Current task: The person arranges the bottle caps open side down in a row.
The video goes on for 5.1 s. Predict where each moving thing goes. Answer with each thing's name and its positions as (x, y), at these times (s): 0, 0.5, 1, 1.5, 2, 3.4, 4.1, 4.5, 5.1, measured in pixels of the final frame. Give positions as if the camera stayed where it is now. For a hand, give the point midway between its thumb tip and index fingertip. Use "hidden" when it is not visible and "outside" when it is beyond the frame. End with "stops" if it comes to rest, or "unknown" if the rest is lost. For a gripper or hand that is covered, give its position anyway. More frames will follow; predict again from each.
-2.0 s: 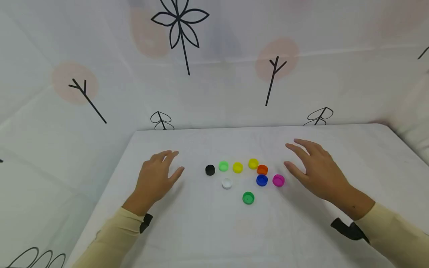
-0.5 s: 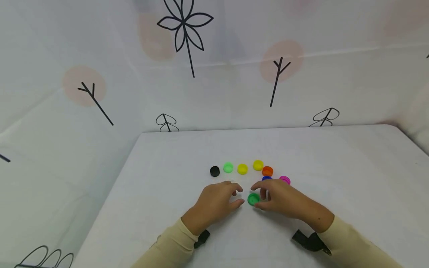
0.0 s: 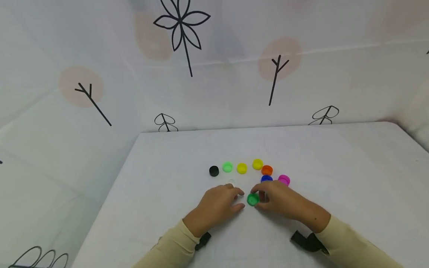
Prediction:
dark green bottle cap: (253, 199) (252, 200) (250, 199) (248, 196) (246, 193) (246, 188) (235, 192) (215, 197) (204, 201)
left hand: (249, 202) (250, 204) (251, 203) (250, 199) (250, 196) (252, 190) (241, 196) (221, 201) (208, 204)
right hand: (259, 203) (258, 204) (255, 203) (253, 199) (252, 196) (254, 189) (244, 196) (223, 200) (213, 204)

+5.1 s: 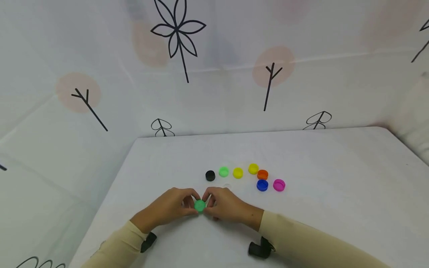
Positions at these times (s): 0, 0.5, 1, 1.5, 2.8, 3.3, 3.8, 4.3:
left hand: (204, 209) (204, 211) (203, 211) (206, 192) (225, 193) (226, 195) (226, 194) (226, 190)
right hand: (209, 209) (207, 211) (207, 211) (216, 194) (234, 191) (231, 193) (229, 193) (227, 192)

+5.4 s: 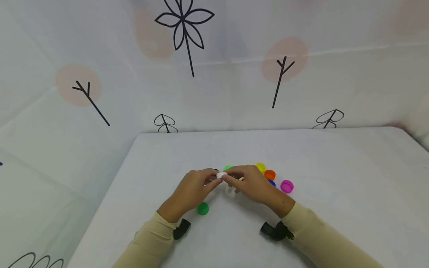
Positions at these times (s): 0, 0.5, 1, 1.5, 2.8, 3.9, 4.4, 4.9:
white bottle cap with blue logo: (222, 176) (221, 175) (221, 176) (220, 177) (214, 201) (216, 209) stops
left hand: (228, 181) (228, 181) (226, 177) (224, 180) (218, 205) (219, 212) stops
right hand: (227, 179) (228, 174) (229, 174) (226, 181) (220, 204) (223, 212) stops

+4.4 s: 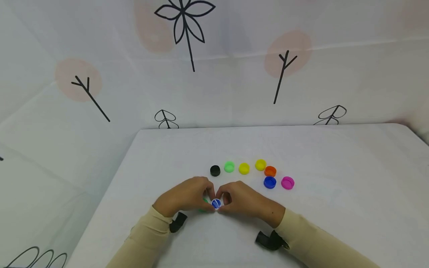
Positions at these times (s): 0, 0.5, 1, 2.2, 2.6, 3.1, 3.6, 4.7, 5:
left hand: (219, 208) (219, 208) (218, 207) (221, 171) (220, 172) (221, 176) (220, 176) (222, 170) (223, 166)
right hand: (223, 207) (222, 207) (223, 206) (224, 185) (223, 174) (224, 178) (224, 178) (223, 172) (223, 168)

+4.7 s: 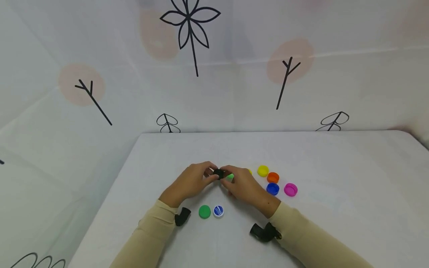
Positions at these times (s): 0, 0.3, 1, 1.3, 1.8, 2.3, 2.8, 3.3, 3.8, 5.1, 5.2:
black bottle cap: (219, 173) (220, 171) (220, 165) (219, 163) (219, 164) (218, 164) (222, 164) (229, 184) (230, 196) (231, 208) (231, 207)
left hand: (224, 175) (225, 171) (225, 166) (224, 162) (223, 162) (224, 166) (227, 168) (234, 188) (233, 200) (234, 212) (234, 212)
right hand: (225, 177) (226, 173) (227, 167) (227, 164) (225, 166) (225, 167) (228, 169) (236, 188) (237, 200) (237, 211) (238, 211)

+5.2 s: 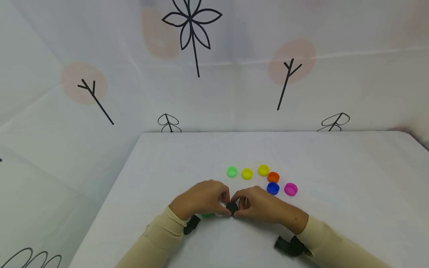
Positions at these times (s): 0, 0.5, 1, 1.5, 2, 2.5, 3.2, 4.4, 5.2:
left hand: (234, 212) (235, 212) (235, 213) (235, 211) (232, 178) (232, 173) (233, 174) (234, 173) (233, 169)
right hand: (238, 211) (239, 212) (238, 212) (238, 212) (239, 196) (239, 172) (238, 174) (236, 172) (236, 166)

